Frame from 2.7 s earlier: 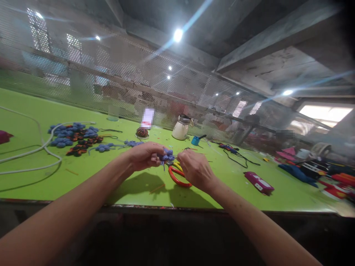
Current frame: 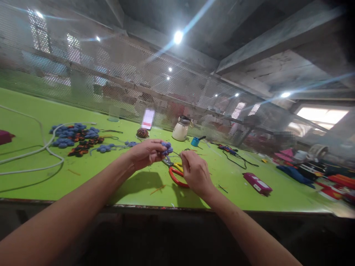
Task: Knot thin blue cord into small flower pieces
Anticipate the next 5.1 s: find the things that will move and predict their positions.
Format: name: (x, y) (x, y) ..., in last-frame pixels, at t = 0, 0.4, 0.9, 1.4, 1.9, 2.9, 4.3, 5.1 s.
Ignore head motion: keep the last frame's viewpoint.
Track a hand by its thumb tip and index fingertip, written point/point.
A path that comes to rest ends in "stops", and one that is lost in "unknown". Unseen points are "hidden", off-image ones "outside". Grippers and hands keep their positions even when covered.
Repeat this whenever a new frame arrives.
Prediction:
blue cord flower: (166, 149) (165, 155) (160, 164) (165, 165) (167, 166) (168, 169) stops
green-handled crochet hook: hidden (185, 154) (184, 170) (177, 168) (186, 168) (187, 167) (188, 171) (188, 173)
left hand: (167, 151)/(169, 146) (165, 153)/(164, 148) (161, 163)/(154, 159) (163, 161)/(164, 158) (163, 162)/(163, 161) (165, 163)/(165, 163) (165, 168)/(164, 168) (165, 168)/(164, 169)
right hand: (182, 159)/(180, 164) (180, 156)/(179, 161) (174, 167)/(167, 165) (176, 167)/(167, 165) (175, 163)/(171, 166) (173, 166)/(174, 168) (177, 169)/(171, 170) (176, 169)/(174, 172)

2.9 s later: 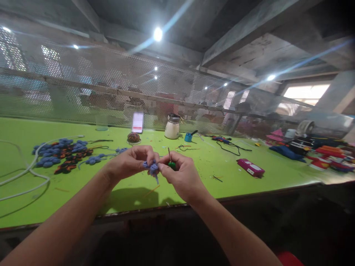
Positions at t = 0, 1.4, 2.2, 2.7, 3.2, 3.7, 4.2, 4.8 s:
blue cord flower: (153, 169) (153, 172) (153, 172) (157, 167) (164, 162) (161, 165) (162, 169) (163, 170)
green-handled crochet hook: (172, 165) (172, 168) (174, 170) (178, 168) (180, 160) (183, 167) (180, 173) (188, 165)
left hand: (148, 165)/(149, 165) (149, 169)/(149, 170) (149, 169)/(150, 170) (155, 167)/(162, 161) (161, 160)/(163, 160) (156, 162)/(158, 161) (158, 166)/(161, 166) (159, 167)/(160, 168)
right hand: (157, 166)/(159, 167) (161, 169)/(156, 170) (161, 168)/(159, 171) (161, 167)/(164, 171) (165, 157)/(170, 160) (168, 161)/(166, 164) (171, 168)/(164, 167) (172, 162)/(168, 160)

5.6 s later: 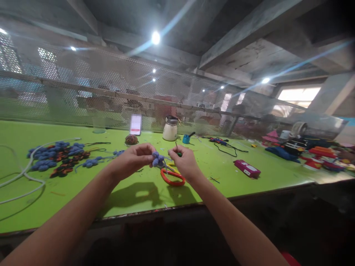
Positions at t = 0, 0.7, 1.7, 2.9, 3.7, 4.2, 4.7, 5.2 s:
blue cord flower: (158, 159) (151, 151) (149, 150) (146, 145) (145, 143) (148, 147) stops
green-handled crochet hook: (179, 154) hidden hidden hidden (158, 157) stops
left hand: (154, 158)/(156, 156) (150, 149)/(149, 149) (148, 148)/(148, 145) (144, 143)/(143, 141) (143, 145)/(141, 141) (147, 152)/(147, 140) (151, 151)/(151, 140) (149, 154)/(151, 144)
right hand: (169, 151)/(171, 156) (155, 142)/(153, 146) (154, 147)/(153, 150) (150, 156)/(154, 157) (157, 144)/(156, 145) (156, 144)/(158, 147) (154, 142)/(158, 146) (157, 143)/(160, 147)

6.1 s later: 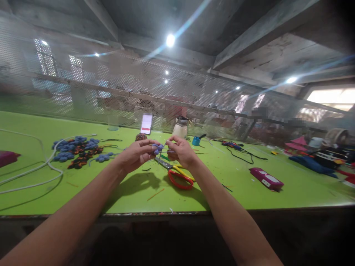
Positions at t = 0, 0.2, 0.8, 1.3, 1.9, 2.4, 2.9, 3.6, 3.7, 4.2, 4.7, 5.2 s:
left hand: (158, 148)/(159, 144) (158, 150)/(160, 144) (156, 152)/(159, 141) (161, 157)/(156, 154) (160, 156)/(160, 150) (161, 153)/(162, 145) (161, 154)/(160, 147) (161, 156)/(161, 149) (162, 155)/(162, 147) stops
right hand: (166, 142)/(170, 143) (167, 141)/(171, 143) (167, 141)/(170, 143) (165, 141)/(166, 145) (161, 144)/(163, 146) (162, 143)/(164, 146) (163, 144)/(164, 147) (173, 137)/(169, 137) (175, 135)/(174, 137) (164, 149)/(166, 150) (161, 150)/(165, 150) (166, 147)/(166, 150)

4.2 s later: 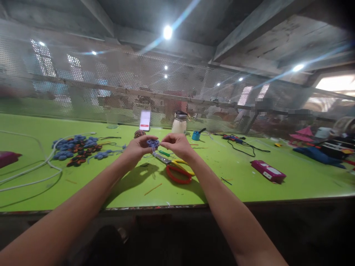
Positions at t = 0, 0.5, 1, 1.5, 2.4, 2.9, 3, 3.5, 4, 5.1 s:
blue cord flower: (153, 144) (152, 144) (154, 145) (153, 145) (153, 147) (153, 150) (152, 146) (157, 149) (161, 147) (156, 143)
left hand: (158, 150)/(159, 140) (159, 150)/(160, 140) (160, 151)/(160, 142) (160, 151)/(160, 142) (158, 154)/(159, 145) (155, 156)/(159, 151) (156, 157)/(159, 151) (158, 157)/(165, 146) (158, 148)/(161, 148) (153, 145)/(153, 142)
right hand: (160, 144)/(162, 145) (156, 145)/(161, 146) (162, 142)/(162, 145) (157, 144)/(159, 147) (159, 145)/(161, 145) (152, 155)/(147, 153) (153, 152)/(150, 152) (159, 137)/(162, 143) (162, 137)/(166, 141) (161, 145)/(163, 148)

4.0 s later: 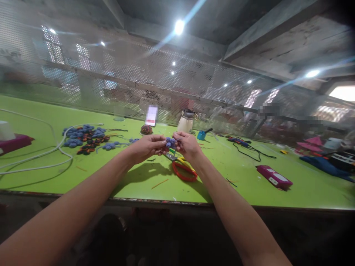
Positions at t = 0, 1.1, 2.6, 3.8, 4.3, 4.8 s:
left hand: (168, 144)/(170, 144) (162, 140)/(163, 137) (167, 144)/(169, 143) stops
right hand: (172, 133)/(175, 137) (170, 141)/(172, 144) (173, 136)/(174, 142) (171, 138)/(172, 143) (170, 140)/(172, 145) (171, 134)/(173, 138)

